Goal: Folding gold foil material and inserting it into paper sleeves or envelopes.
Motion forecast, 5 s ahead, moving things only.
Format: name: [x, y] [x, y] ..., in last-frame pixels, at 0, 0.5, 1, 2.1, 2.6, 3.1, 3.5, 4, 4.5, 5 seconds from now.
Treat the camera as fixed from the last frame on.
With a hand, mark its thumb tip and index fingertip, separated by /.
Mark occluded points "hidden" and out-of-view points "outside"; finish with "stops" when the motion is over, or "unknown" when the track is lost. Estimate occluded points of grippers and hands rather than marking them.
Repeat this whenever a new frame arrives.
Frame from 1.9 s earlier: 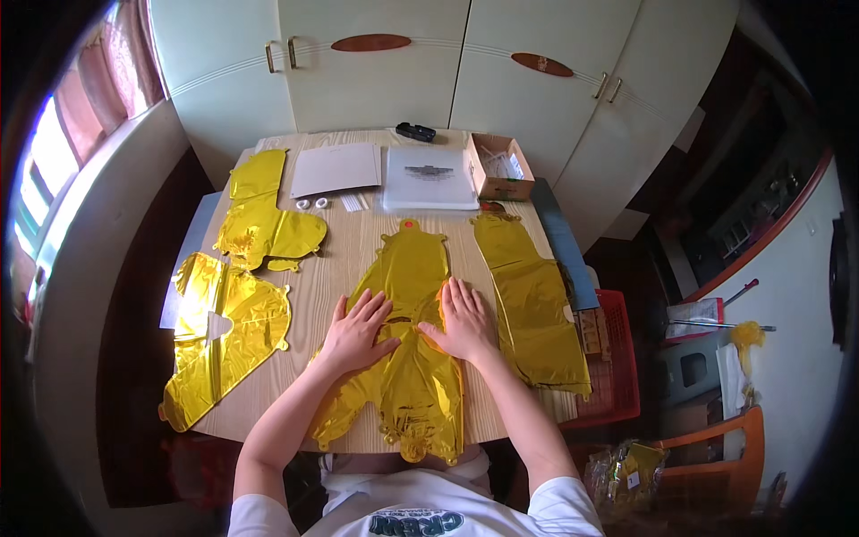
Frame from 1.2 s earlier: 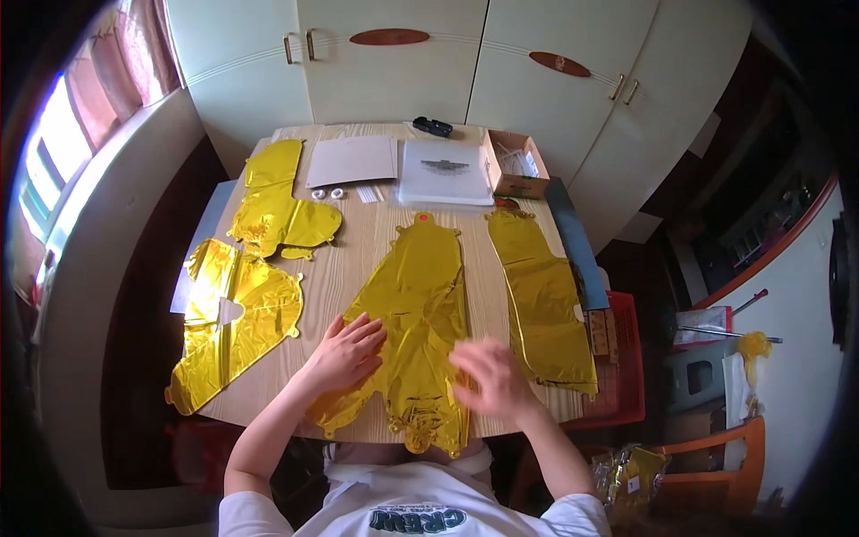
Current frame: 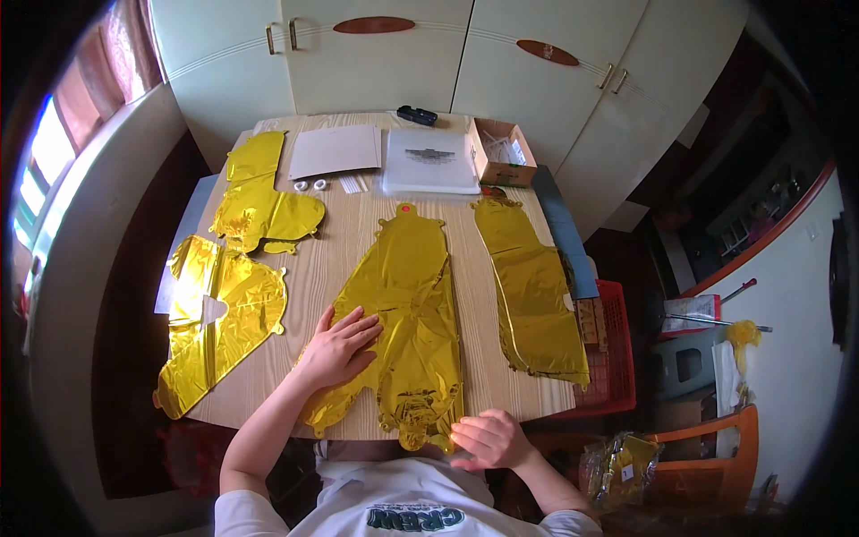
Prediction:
right hand: [460, 446]/[456, 435] [456, 346]/[456, 314] [440, 356]/[445, 313] unknown

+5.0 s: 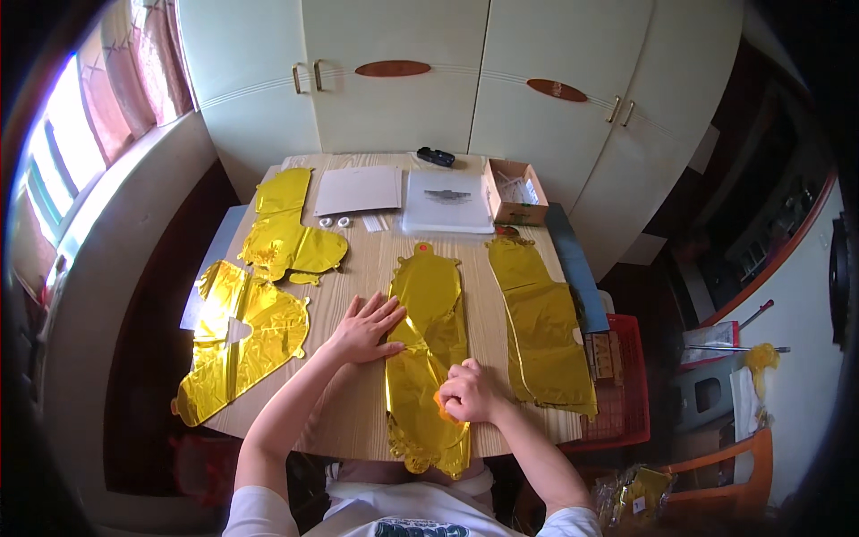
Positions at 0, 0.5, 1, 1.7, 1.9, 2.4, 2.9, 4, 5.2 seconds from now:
left hand: [403, 350]/[401, 306] [403, 363]/[405, 307] [406, 363]/[407, 306] [405, 363]/[405, 305] [406, 357]/[402, 303] [404, 345]/[400, 303] [403, 343]/[408, 309] [393, 355]/[397, 288] [402, 356]/[396, 285]
right hand: [447, 399]/[448, 402] [410, 395]/[392, 377] [410, 416]/[388, 396] [433, 384]/[420, 371] [433, 385]/[421, 374] [434, 385]/[422, 375] [435, 386]/[422, 376] [405, 365]/[391, 356] [421, 415]/[388, 414]

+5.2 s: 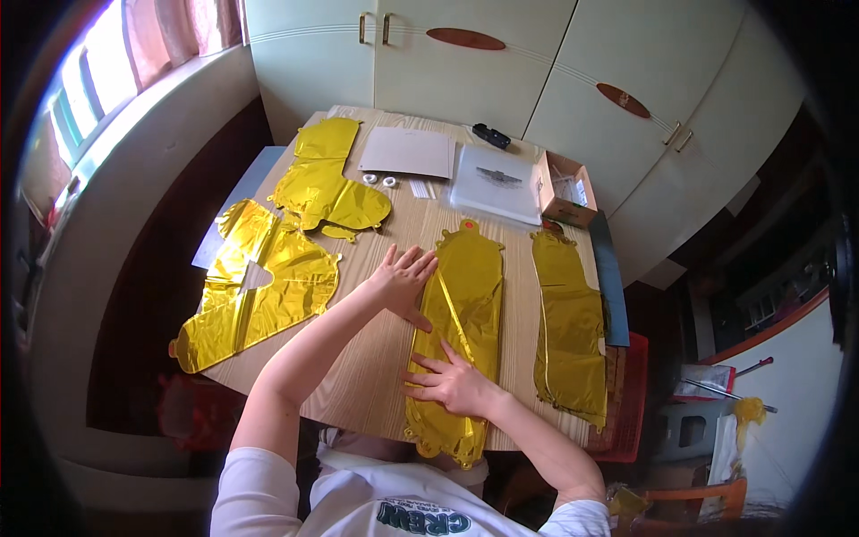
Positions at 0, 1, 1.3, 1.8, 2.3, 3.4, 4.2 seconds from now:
left hand: [426, 331]/[432, 257] [410, 367]/[424, 317] [408, 375]/[428, 320] unknown
right hand: [435, 397]/[403, 390] [466, 404]/[451, 394] stops

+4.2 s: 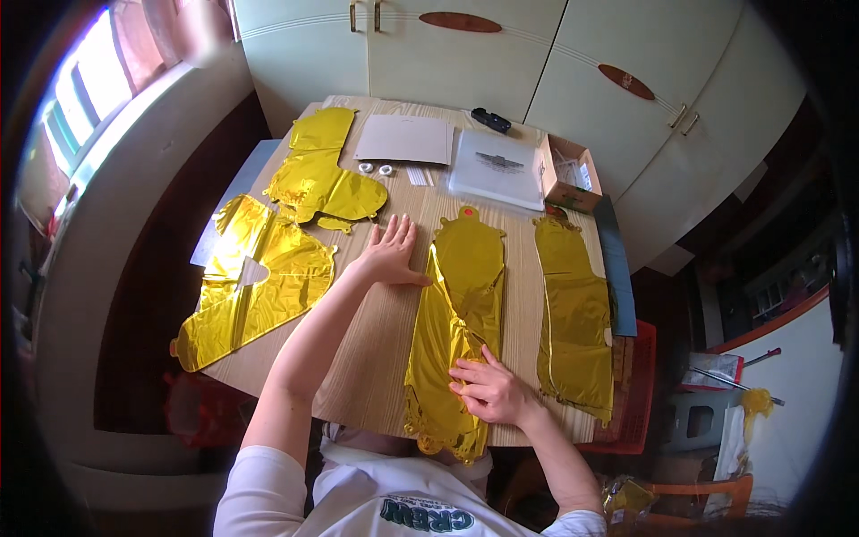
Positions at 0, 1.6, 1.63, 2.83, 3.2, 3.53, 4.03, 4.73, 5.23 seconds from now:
gold foil letter balloon: [456, 332] [445, 321] [445, 320] [450, 317] [447, 318] [448, 319] [448, 319] [441, 321] [441, 321]
left hand: [428, 286]/[410, 222] [419, 322]/[416, 267] [418, 321]/[415, 267] unknown
right hand: [468, 394]/[456, 391] [471, 316]/[480, 290] [472, 311]/[480, 285] [464, 235]/[456, 223] [465, 236]/[457, 225] [466, 234]/[457, 224] [476, 229]/[467, 213] [444, 376]/[430, 347] [439, 383]/[427, 347]

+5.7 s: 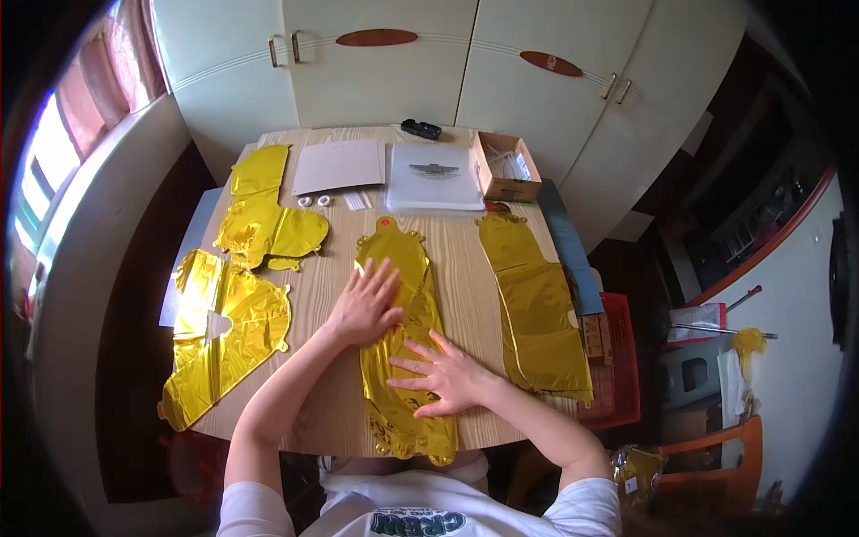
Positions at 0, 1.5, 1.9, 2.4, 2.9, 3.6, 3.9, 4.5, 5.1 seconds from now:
cardboard backing card with hang slot: [340, 165] [340, 165] [345, 164] [341, 169] [405, 311] [399, 327] stops
left hand: [405, 317]/[403, 275] [384, 221]/[380, 201] [355, 195]/[355, 186] [355, 167]/[354, 163] [416, 353]/[417, 330] [386, 356]/[392, 322] unknown
right hand: [417, 416]/[389, 381] [427, 377]/[423, 337] [429, 377]/[427, 341] [434, 366]/[432, 336] [449, 315]/[464, 281] [445, 379]/[439, 362] [418, 443]/[417, 418] [418, 445]/[414, 419] [406, 424]/[393, 404]

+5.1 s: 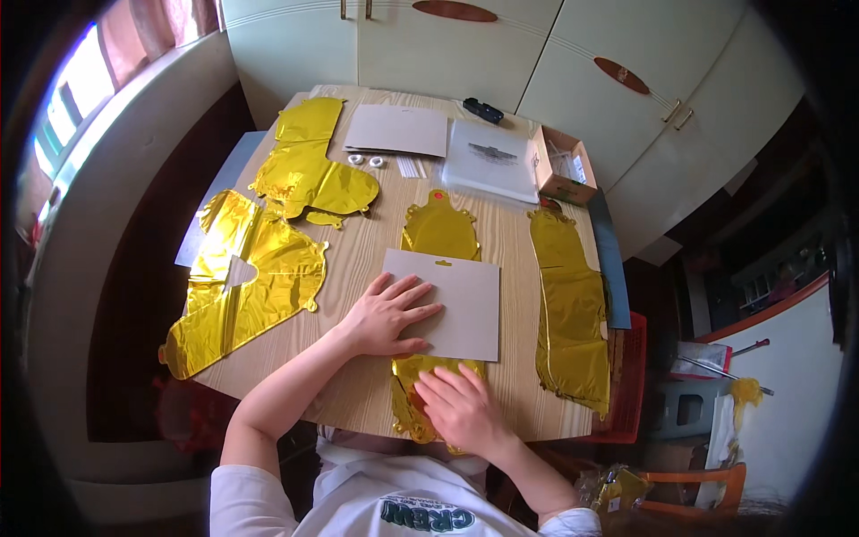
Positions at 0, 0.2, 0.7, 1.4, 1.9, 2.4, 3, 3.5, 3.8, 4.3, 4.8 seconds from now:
left hand: [424, 346]/[439, 304] [423, 343]/[440, 304] [426, 344]/[442, 306] [427, 347]/[441, 304] [426, 346]/[440, 304] [423, 340]/[436, 301] [419, 330]/[436, 303] [417, 324]/[436, 306] [420, 324]/[437, 307] [419, 324]/[442, 316] [413, 319]/[446, 335]
right hand: [429, 407]/[421, 384] [425, 378]/[410, 359] [414, 388]/[399, 373] [396, 404]/[389, 374] [408, 396]/[396, 372] [472, 328]/[470, 305] [470, 328]/[469, 304] [468, 330]/[470, 304] [467, 331]/[470, 304] [466, 331]/[469, 304] [468, 395]/[461, 345]

